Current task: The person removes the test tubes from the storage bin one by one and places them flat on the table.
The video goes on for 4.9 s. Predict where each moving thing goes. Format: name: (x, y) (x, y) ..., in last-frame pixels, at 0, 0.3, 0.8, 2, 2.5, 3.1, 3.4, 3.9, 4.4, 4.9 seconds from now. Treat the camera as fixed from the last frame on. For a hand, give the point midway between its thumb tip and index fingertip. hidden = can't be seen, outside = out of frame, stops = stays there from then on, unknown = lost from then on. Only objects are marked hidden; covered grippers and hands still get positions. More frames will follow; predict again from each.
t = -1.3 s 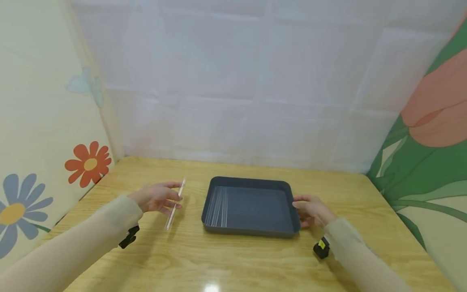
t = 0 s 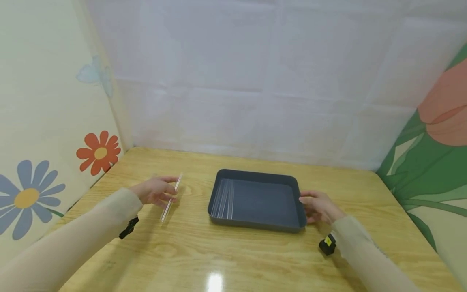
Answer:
clear glass test tube: (171, 198) (167, 200) (160, 199) (156, 197) stops
left hand: (169, 186) (164, 188) (158, 188) (153, 186) (154, 186) (155, 187) (153, 186) (149, 182) stops

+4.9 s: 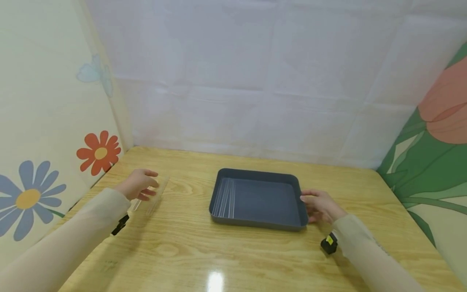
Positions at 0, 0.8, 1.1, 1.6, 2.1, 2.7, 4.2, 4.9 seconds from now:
left hand: (150, 180) (163, 183) (168, 182) (175, 182) (183, 179) (193, 179) (221, 185) (225, 193)

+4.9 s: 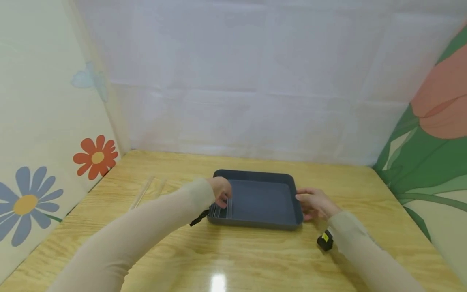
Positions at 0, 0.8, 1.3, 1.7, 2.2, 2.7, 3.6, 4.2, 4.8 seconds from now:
clear glass test tube: (230, 201) (235, 201) (234, 201) (235, 197) (231, 194) (222, 194) (206, 197) (194, 198) (184, 200)
left hand: (223, 194) (228, 200) (230, 199) (230, 188) (226, 183) (217, 184) (201, 188) (191, 187) (182, 190)

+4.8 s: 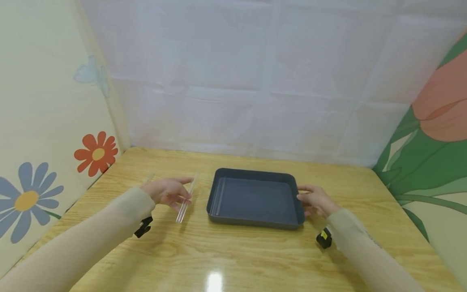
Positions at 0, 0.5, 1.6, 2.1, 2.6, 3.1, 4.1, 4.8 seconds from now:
clear glass test tube: (188, 199) (178, 203) (171, 202) (172, 200) (171, 200) (170, 199) stops
left hand: (184, 188) (176, 192) (168, 192) (167, 190) (166, 190) (163, 188) (158, 191) (158, 190)

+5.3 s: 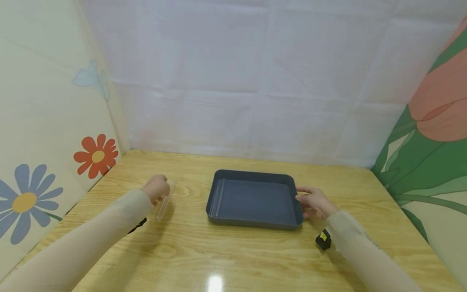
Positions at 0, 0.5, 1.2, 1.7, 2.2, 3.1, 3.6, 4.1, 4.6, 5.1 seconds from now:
clear glass test tube: (220, 198) (220, 198) (220, 198) (220, 198) (220, 198) (220, 198) (227, 199) (229, 199) (232, 197) (237, 184)
left hand: (157, 185) (165, 183) (189, 186) (201, 185) (210, 186) (221, 187) (220, 195) (222, 201) (228, 199) (230, 179)

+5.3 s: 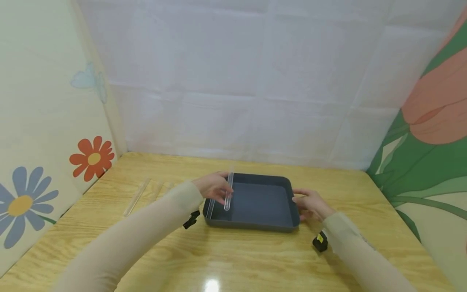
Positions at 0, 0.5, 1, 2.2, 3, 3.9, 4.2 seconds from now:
clear glass test tube: (230, 187) (216, 188) (205, 189) (189, 196) (181, 201) (178, 203) (178, 205)
left hand: (223, 182) (210, 181) (199, 183) (183, 190) (175, 197) (170, 201) (171, 202)

